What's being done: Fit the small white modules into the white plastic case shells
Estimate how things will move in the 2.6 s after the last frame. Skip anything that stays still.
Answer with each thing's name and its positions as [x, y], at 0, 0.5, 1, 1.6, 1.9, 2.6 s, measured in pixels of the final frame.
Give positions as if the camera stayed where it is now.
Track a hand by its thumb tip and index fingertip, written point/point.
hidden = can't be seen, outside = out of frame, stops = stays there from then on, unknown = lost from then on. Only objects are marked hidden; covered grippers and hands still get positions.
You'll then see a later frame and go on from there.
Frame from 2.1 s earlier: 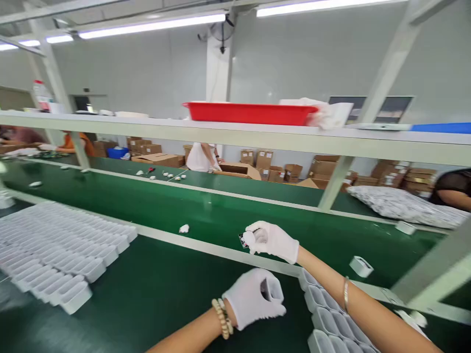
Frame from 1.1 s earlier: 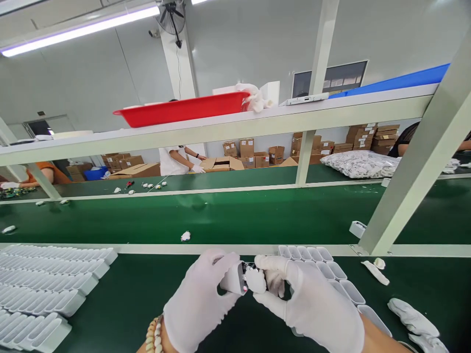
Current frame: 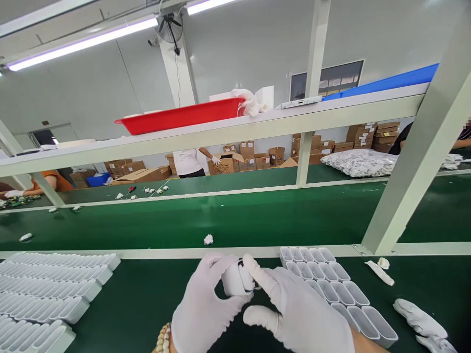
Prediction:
white plastic case shell: [234, 280] [236, 276] [259, 252] [280, 229] stops
white plastic case shell: hidden hidden [298, 318] [237, 270] [217, 267] [231, 290]
small white module: [208, 239] [208, 239] [208, 239] [240, 239] [237, 235] [244, 295]
left hand: [239, 290]/[242, 268] [240, 283]/[239, 262] outside/[281, 288] [242, 287]/[242, 264] [213, 276]/[219, 254] [225, 297]/[240, 275]
right hand: [252, 305]/[242, 269] [237, 312]/[230, 271] [264, 229]/[267, 227] [237, 230]/[240, 230] [238, 237]/[239, 233] [267, 299]/[247, 274]

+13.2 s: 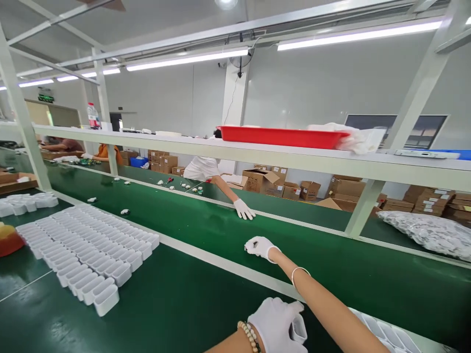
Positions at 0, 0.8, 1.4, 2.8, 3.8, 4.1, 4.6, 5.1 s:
white plastic case shell: [298, 329] [312, 304] [309, 308] [305, 302] [336, 338] [344, 352] [328, 338] [318, 329]
small white module: [250, 247] [370, 325] [372, 329] [352, 312] outside outside [375, 352] [355, 338]
left hand: outside/[304, 318] [307, 313]/[332, 298] [302, 313]/[324, 300] [306, 313]/[319, 290] outside/[362, 336] outside [315, 340]/[349, 330] outside/[341, 334]
right hand: [242, 245]/[242, 246] [345, 338]/[323, 298] [351, 343]/[325, 299] [322, 347]/[319, 306] [345, 344]/[311, 280] outside/[304, 300] [327, 352]/[316, 328] [326, 342]/[287, 275]

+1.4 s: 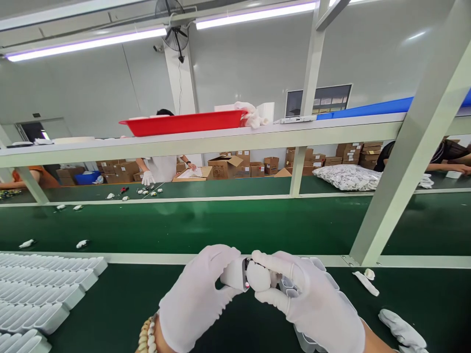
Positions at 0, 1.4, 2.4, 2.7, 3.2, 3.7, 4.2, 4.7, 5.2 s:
white plastic case shell: [235, 275] [234, 271] [250, 292] [258, 301] [249, 294] [246, 289] [237, 278] [252, 306] [246, 282]
small white module: [258, 277] [248, 268] [261, 291] [268, 301] [258, 294] [251, 288] [240, 277] [244, 279] [249, 281]
left hand: [233, 281]/[242, 264] [236, 279]/[239, 257] [257, 305]/[261, 282] [255, 332]/[266, 297] [244, 298]/[263, 279] [257, 305]/[262, 284] [238, 288]/[250, 270] [247, 297]/[265, 290] [248, 294]/[254, 265]
right hand: [266, 288]/[246, 262] [249, 301]/[243, 270] [247, 295]/[238, 250] [249, 339]/[222, 272] [240, 307]/[235, 290] [238, 299]/[229, 251] [249, 352]/[243, 314] [246, 312]/[232, 283] [242, 308]/[239, 248]

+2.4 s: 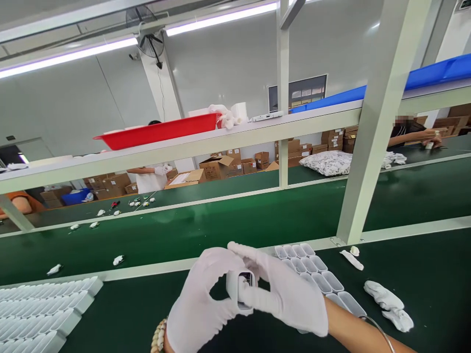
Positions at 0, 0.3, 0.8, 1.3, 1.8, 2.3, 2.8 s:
white plastic case shell: [238, 286] [247, 293] [239, 289] [238, 284] [228, 275] [241, 299] [237, 277]
small white module: [244, 283] [250, 292] [244, 287] [239, 282] [229, 273] [233, 274] [237, 275]
left hand: [249, 297]/[249, 276] [251, 324]/[256, 289] [239, 293]/[254, 273] [251, 298]/[254, 277] [232, 284]/[241, 266] [240, 292]/[254, 282] [241, 288]/[244, 260]
right hand: [237, 290]/[229, 248] [240, 331]/[212, 271] [232, 302]/[228, 287] [229, 295]/[223, 250] [247, 344]/[241, 310] [238, 306]/[224, 281] [235, 303]/[230, 246]

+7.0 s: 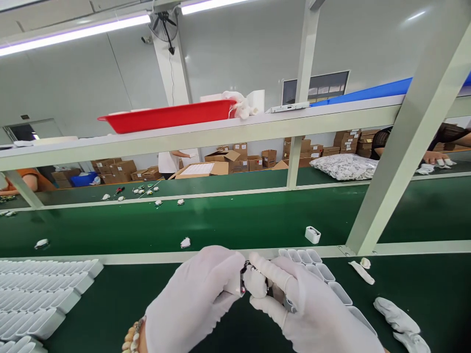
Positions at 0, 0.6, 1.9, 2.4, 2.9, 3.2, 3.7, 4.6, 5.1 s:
white plastic case shell: hidden hidden [212, 238] [229, 244] stops
white plastic case shell: hidden hidden [274, 291] [279, 295] [225, 238] [227, 248] [231, 264] [235, 286] [232, 292]
small white module: [185, 242] [185, 242] [185, 242] [185, 242] [185, 242] [250, 241] [256, 235] [266, 276] [266, 307]
left hand: [230, 279]/[235, 292] [237, 283]/[252, 284] [203, 239]/[201, 227] [285, 318]/[281, 311] [221, 238]/[221, 242] [229, 287]/[232, 259] [237, 266]/[235, 259] [244, 321]/[240, 269] [235, 303]/[240, 280]
right hand: [258, 292]/[243, 275] [257, 300]/[241, 285] unknown

